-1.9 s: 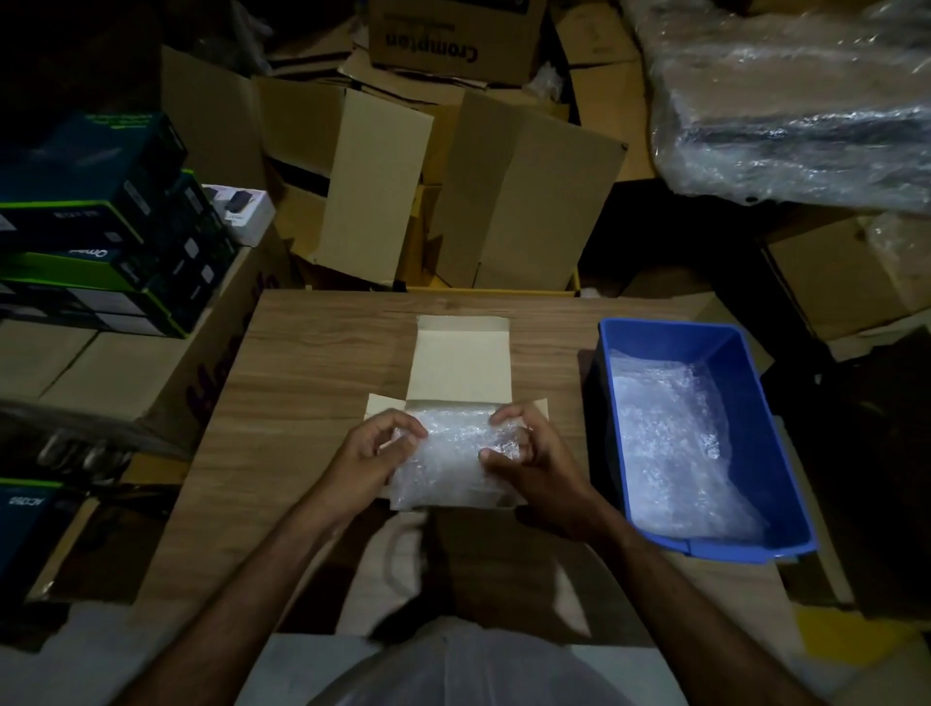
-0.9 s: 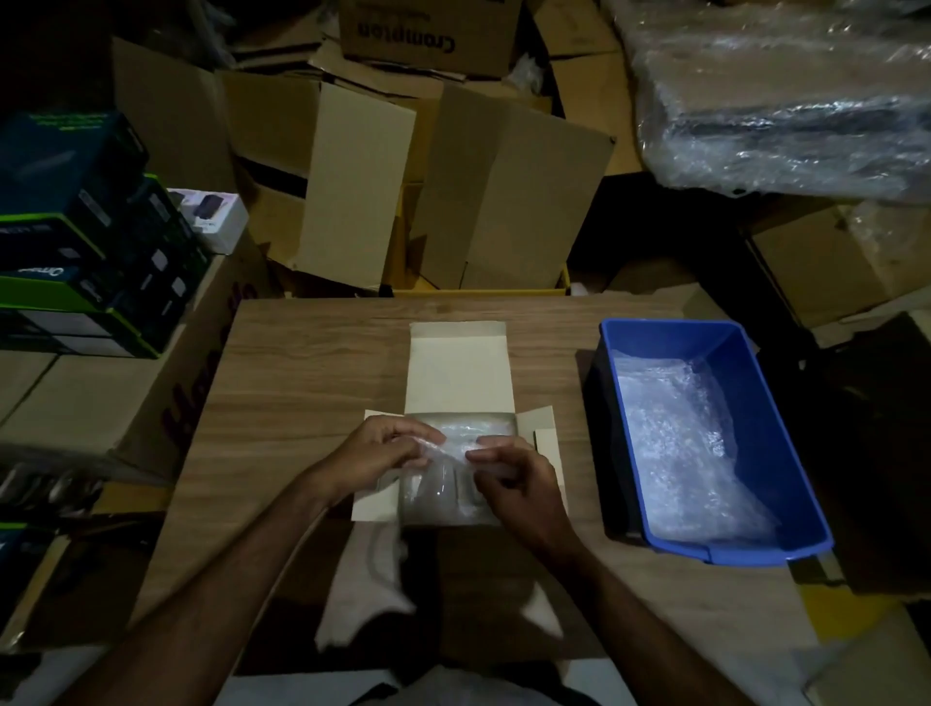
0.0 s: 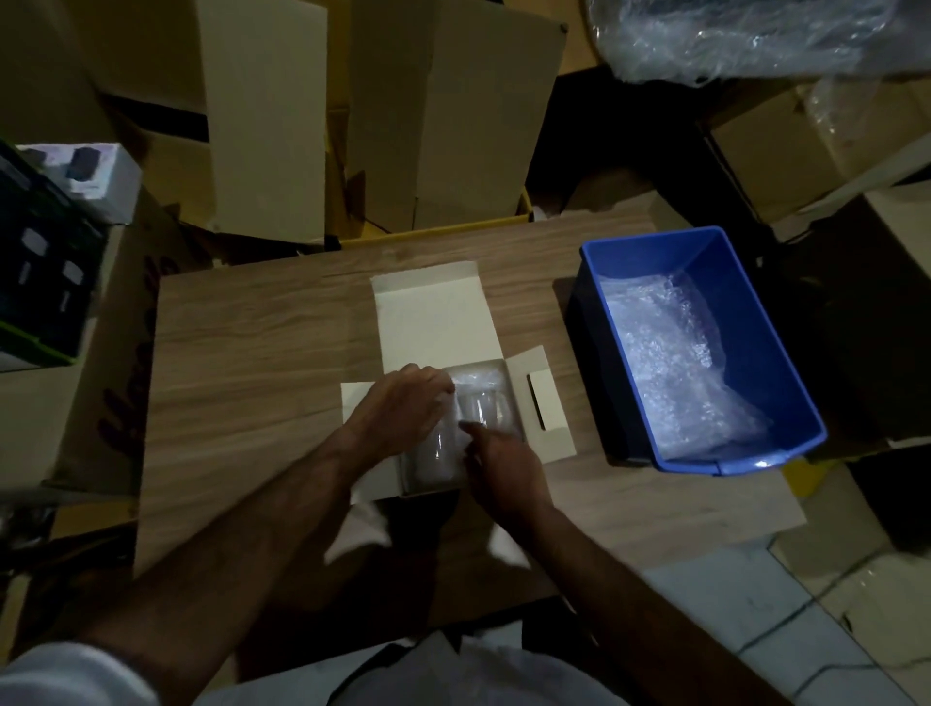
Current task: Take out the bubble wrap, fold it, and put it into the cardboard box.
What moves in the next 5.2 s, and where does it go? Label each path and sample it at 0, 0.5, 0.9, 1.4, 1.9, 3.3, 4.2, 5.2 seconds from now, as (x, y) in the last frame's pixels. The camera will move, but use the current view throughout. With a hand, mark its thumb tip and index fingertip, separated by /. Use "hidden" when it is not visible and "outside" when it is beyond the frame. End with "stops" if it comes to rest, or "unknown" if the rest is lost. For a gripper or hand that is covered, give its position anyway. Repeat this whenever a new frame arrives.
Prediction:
bubble wrap sheet: (675, 365) (675, 365) (675, 365) (675, 365) (657, 354) (576, 409) (431, 476) (406, 468)
left hand: (443, 401)/(444, 396) (447, 426)/(446, 385) (449, 430)/(443, 394) (573, 413)/(558, 370) (667, 390)/(651, 332) (492, 407)/(535, 337) (365, 415)/(409, 434) (364, 491)/(350, 408)
right hand: (467, 453)/(455, 423) (463, 456)/(459, 440) (482, 456)/(470, 415) (635, 410)/(637, 350) (696, 429)/(675, 365) (657, 442)/(609, 378) (435, 449)/(468, 388) (458, 465)/(447, 405)

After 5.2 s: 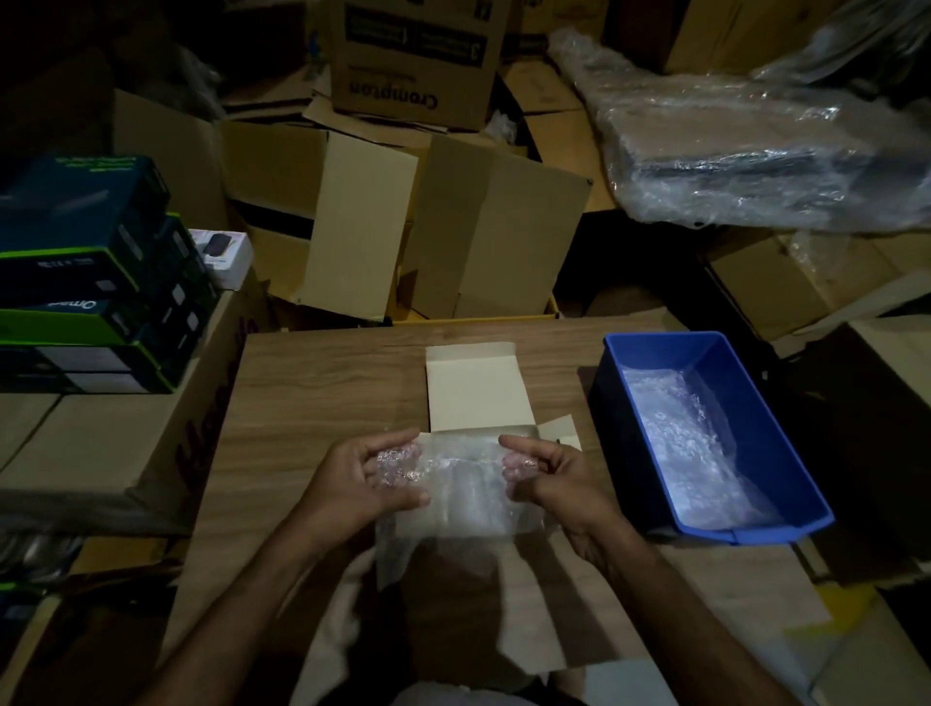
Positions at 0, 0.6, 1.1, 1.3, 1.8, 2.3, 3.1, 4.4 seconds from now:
bubble wrap sheet: (460, 492) (469, 490) (467, 489) (478, 486) (498, 485) (497, 473) (490, 480) (509, 479)
bubble wrap sheet: (689, 448) (689, 448) (689, 448) (689, 448) (689, 448) (689, 448) (689, 448) (673, 437)
left hand: (428, 502)/(419, 435) (423, 448)/(417, 431) (433, 517)/(433, 456) (439, 481)/(439, 476) (445, 474)/(473, 478) (478, 431)/(491, 433) (489, 478)/(488, 440) (680, 465)/(668, 416)
right hand: (503, 495)/(497, 443) (517, 444)/(521, 433) (502, 511)/(503, 462) (513, 491)/(519, 484) (541, 491)/(524, 489) (514, 500)/(508, 489) (506, 507)/(499, 492) (713, 515)/(694, 447)

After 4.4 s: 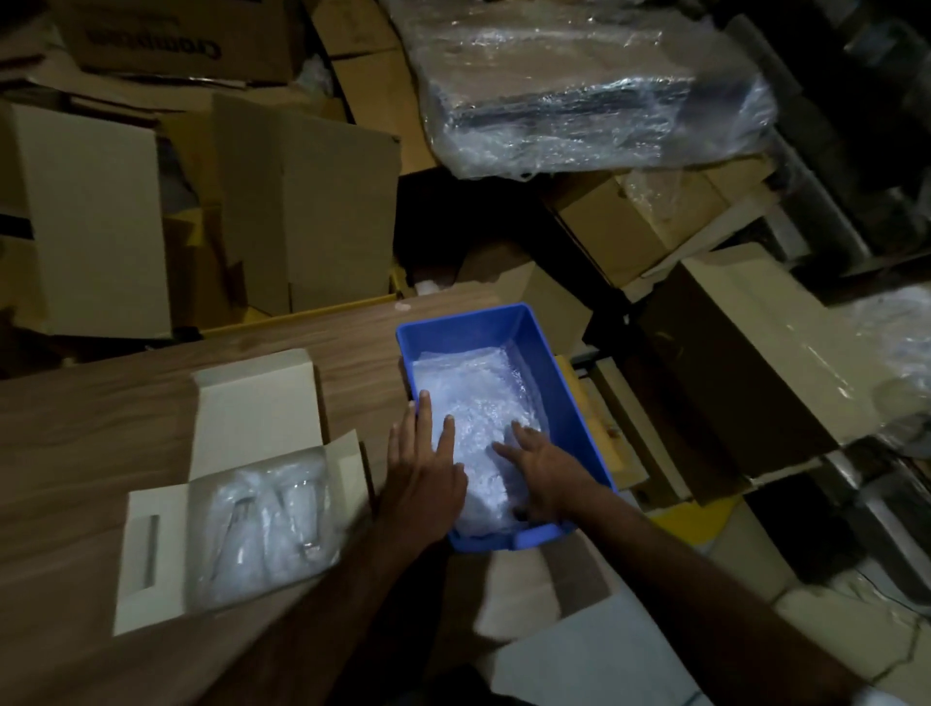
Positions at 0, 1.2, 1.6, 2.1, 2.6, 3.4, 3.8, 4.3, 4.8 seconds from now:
bubble wrap sheet: (477, 429) (489, 443) (481, 436) (308, 496) (260, 543) (251, 534) (246, 532) (259, 528) (258, 538)
left hand: (462, 470)/(451, 416) (461, 481)/(456, 407) (450, 418)/(445, 368) (253, 481)/(277, 449) (170, 493)/(200, 504) (153, 580)/(145, 535) (105, 574)/(123, 552) (112, 574)/(124, 524) (124, 591)/(136, 546)
right hand: (511, 510)/(497, 437) (514, 434)/(499, 418) (511, 422)/(503, 393) (380, 456)/(385, 450) (286, 500)/(285, 498) (325, 521)/(324, 480) (322, 461)/(318, 463) (319, 477)/(324, 463) (319, 498)/(324, 468)

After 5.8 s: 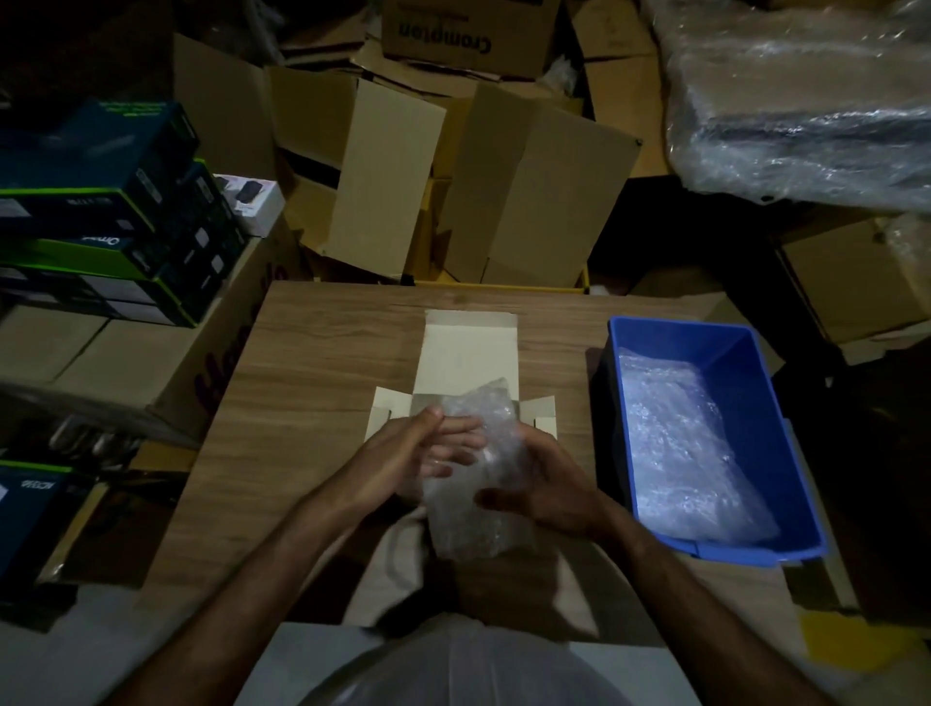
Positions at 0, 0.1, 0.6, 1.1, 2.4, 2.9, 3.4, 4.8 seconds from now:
bubble wrap sheet: (477, 473) (477, 474) (489, 449) (481, 440) (480, 445) (506, 449) stops
left hand: (443, 408)/(481, 422) (448, 425)/(455, 406) (462, 451)/(472, 438) (435, 424)/(413, 420) (457, 410)/(475, 416) (497, 413)/(506, 416) (471, 465)/(502, 413) (477, 473)/(472, 410)
right hand: (475, 476)/(478, 435) (493, 468)/(484, 436) (517, 419)/(496, 418) (500, 434)/(536, 391) (503, 460)/(496, 453) (498, 479)/(502, 468) (495, 492)/(501, 462) (504, 465)/(508, 422)

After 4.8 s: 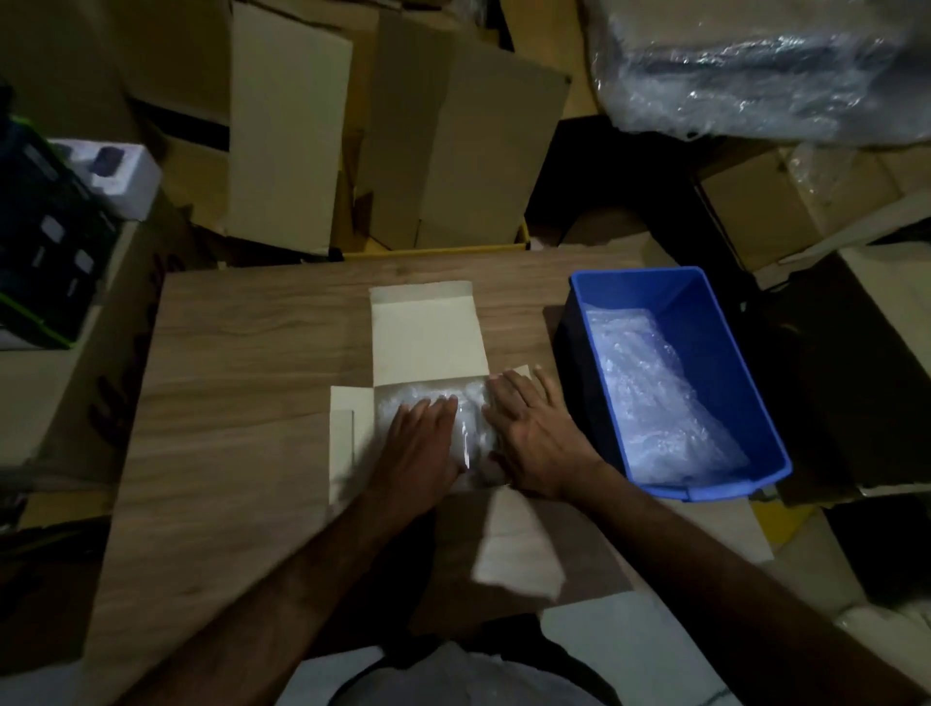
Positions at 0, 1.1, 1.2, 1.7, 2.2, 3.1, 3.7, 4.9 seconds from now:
bubble wrap sheet: (487, 434) (512, 423) (512, 423) (512, 423) (512, 423) hidden hidden hidden
bubble wrap sheet: (658, 399) (638, 393) (639, 393) (672, 395) (686, 402) (696, 362) (542, 399) (475, 477)
left hand: (463, 462)/(447, 395) (625, 414)/(631, 362) (626, 413)/(632, 359) (623, 419)/(629, 357) (628, 400)/(644, 373) (684, 363)/(694, 309) (492, 364)/(507, 352) (369, 433)/(355, 390)
right hand: (493, 450)/(487, 402) (653, 416)/(634, 398) (658, 419)/(638, 392) (694, 407)/(674, 386) (706, 428)/(711, 380) (723, 390)/(715, 338) (601, 334)/(593, 332) (538, 421)/(532, 363)

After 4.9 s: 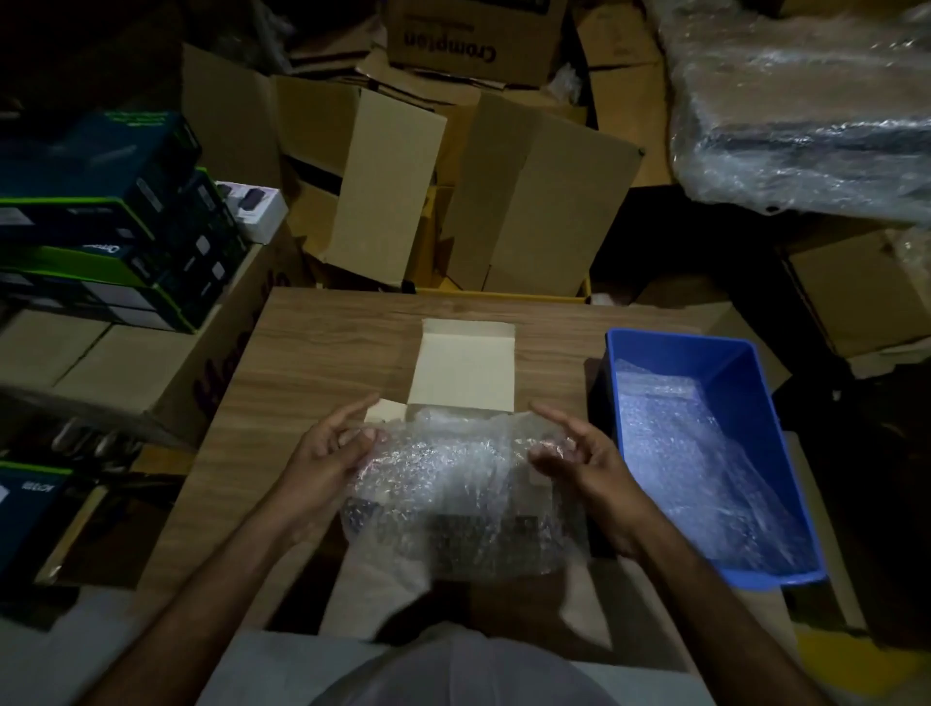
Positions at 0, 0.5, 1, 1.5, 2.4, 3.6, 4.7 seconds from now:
bubble wrap sheet: (458, 492) (461, 465) (469, 471) (461, 475) (453, 473) (418, 447) (410, 455)
left hand: (379, 435)/(378, 398) (393, 467)/(384, 463) (458, 449)/(465, 426) (441, 483)/(438, 408) (424, 467)/(435, 428) (406, 420)/(423, 413) (406, 492)/(407, 430)
right hand: (526, 454)/(532, 401) (534, 465)/(555, 473) (563, 374)/(495, 396) (483, 484)/(505, 398) (478, 485)/(483, 427) (433, 477)/(433, 456) (432, 464)/(418, 433)

